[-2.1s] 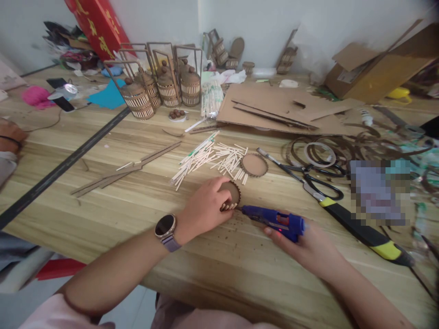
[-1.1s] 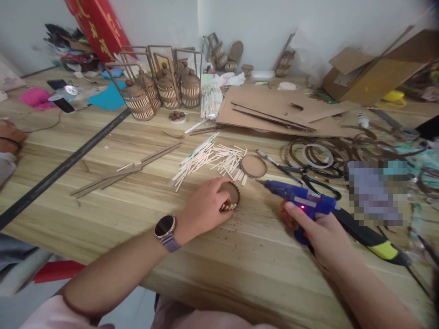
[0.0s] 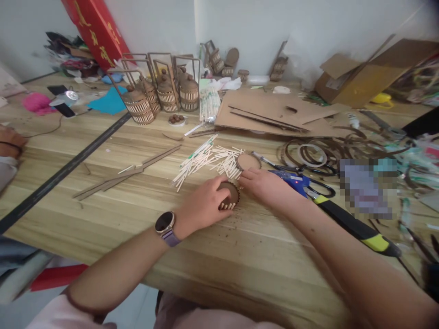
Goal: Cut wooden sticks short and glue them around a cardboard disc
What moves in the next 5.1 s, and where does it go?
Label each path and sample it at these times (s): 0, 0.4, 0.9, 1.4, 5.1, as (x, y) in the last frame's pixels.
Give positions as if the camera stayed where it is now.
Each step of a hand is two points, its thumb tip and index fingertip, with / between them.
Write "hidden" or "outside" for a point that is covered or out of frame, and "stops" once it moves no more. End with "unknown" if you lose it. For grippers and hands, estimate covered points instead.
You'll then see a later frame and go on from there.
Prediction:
blue hot glue gun: (295, 182) (295, 182) (295, 182) (295, 182) (319, 169)
short wooden stick: hidden (244, 189) (244, 200) (237, 206) hidden
left hand: (231, 212)/(228, 201) (230, 213)/(232, 198) (230, 212)/(234, 192) (231, 212)/(235, 192) (228, 207)/(232, 176)
right hand: (245, 185)/(244, 188) (250, 185)/(247, 188) (244, 201)/(244, 200) (239, 206)/(239, 209) (314, 190)/(323, 185)

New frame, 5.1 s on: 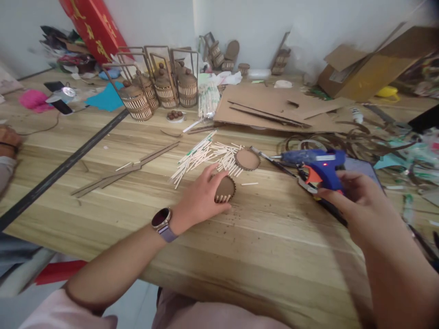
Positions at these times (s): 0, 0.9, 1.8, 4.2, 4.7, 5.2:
blue hot glue gun: (320, 165) (273, 212) (267, 214) (291, 177) stops
short wooden stick: (250, 184) (250, 184) (250, 184) (250, 184) (246, 184) (238, 196)
left hand: (226, 204)/(230, 173) (224, 201)/(226, 195) (225, 202)/(224, 199) stops
right hand: (314, 187)/(323, 182) (258, 219)/(255, 218) (254, 219)/(254, 220) (294, 188)/(296, 177) (255, 184)/(242, 172) (242, 195)/(240, 198)

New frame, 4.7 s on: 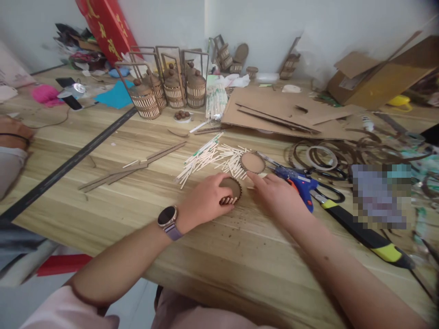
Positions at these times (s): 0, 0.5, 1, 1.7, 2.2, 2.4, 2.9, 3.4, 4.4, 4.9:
blue hot glue gun: (301, 185) (301, 185) (301, 185) (301, 185) (301, 185) (301, 185) (301, 184) (312, 176) (278, 215) (276, 216)
short wooden stick: (252, 187) (245, 200) (237, 200) (236, 201) (235, 200) hidden hidden hidden hidden hidden
left hand: (231, 206)/(230, 202) (231, 206)/(230, 200) (233, 204)/(232, 198) (231, 205)/(232, 199) (231, 204)/(232, 199) (230, 204)/(232, 195) (229, 208)/(236, 177) (228, 203)/(235, 179) (229, 204)/(228, 200) (229, 203)/(228, 200)
right hand: (261, 188)/(248, 176) (248, 198)/(246, 201) (239, 202)/(239, 205) (239, 201)/(237, 204) (238, 201)/(236, 203) (248, 198)/(244, 189) (296, 192)/(309, 202) (309, 191)/(314, 188) (267, 223)/(262, 222) (263, 223)/(264, 226)

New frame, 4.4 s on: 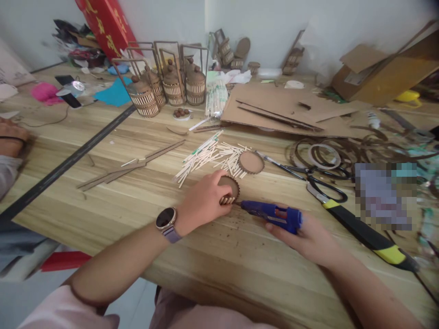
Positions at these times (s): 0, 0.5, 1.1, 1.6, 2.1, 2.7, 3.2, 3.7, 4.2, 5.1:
blue hot glue gun: (277, 216) (275, 216) (275, 217) (291, 203) (290, 213) stops
plain rimmed cardboard disc: (252, 162) (252, 162) (252, 162) (252, 162) (252, 162) (268, 163) stops
short wooden stick: hidden hidden hidden hidden hidden hidden hidden hidden (258, 169) (235, 200)
right hand: (266, 224)/(262, 222) (262, 224)/(263, 226) (262, 223)/(265, 228) (269, 209)/(269, 212) (296, 186)/(308, 200) (268, 172)/(269, 172) (248, 175)/(247, 178) (255, 181)/(248, 177) (260, 176)/(257, 179) (239, 201)/(237, 202)

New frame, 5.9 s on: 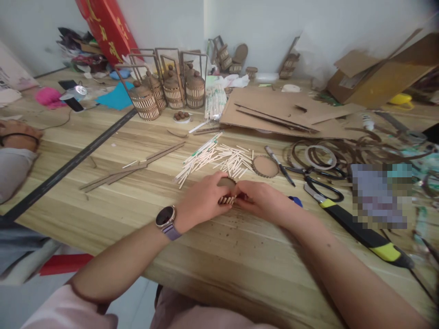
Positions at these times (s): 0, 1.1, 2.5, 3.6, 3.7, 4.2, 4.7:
blue hot glue gun: (295, 202) (292, 206) (277, 211) (276, 211) (276, 211) (284, 203) (293, 200)
left hand: (230, 204)/(232, 195) (229, 203)/(234, 176) (229, 203)/(232, 178) (230, 205)/(227, 197) stops
right hand: (236, 200)/(234, 201) (295, 217)/(299, 219) (267, 217)/(262, 220) (265, 216)/(258, 212) (264, 216)/(258, 212) (268, 207)/(267, 210) unknown

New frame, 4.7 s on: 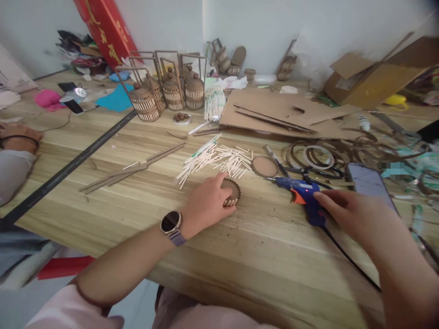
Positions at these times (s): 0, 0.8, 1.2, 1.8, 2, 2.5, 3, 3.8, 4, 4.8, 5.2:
blue hot glue gun: (293, 199) (307, 194) (307, 194) (307, 194) (307, 194) (307, 194) (297, 185) (335, 192) (308, 205) (274, 215) (274, 215)
short wooden stick: hidden (235, 173) (244, 188) (238, 201) (237, 201) (236, 202) hidden hidden hidden hidden hidden
left hand: (232, 207)/(228, 200) (233, 207)/(228, 199) (233, 208)/(228, 200) (232, 207)/(230, 198) (233, 207)/(230, 199) (234, 207)/(229, 200) (229, 209)/(233, 175) (227, 203)/(231, 171) stops

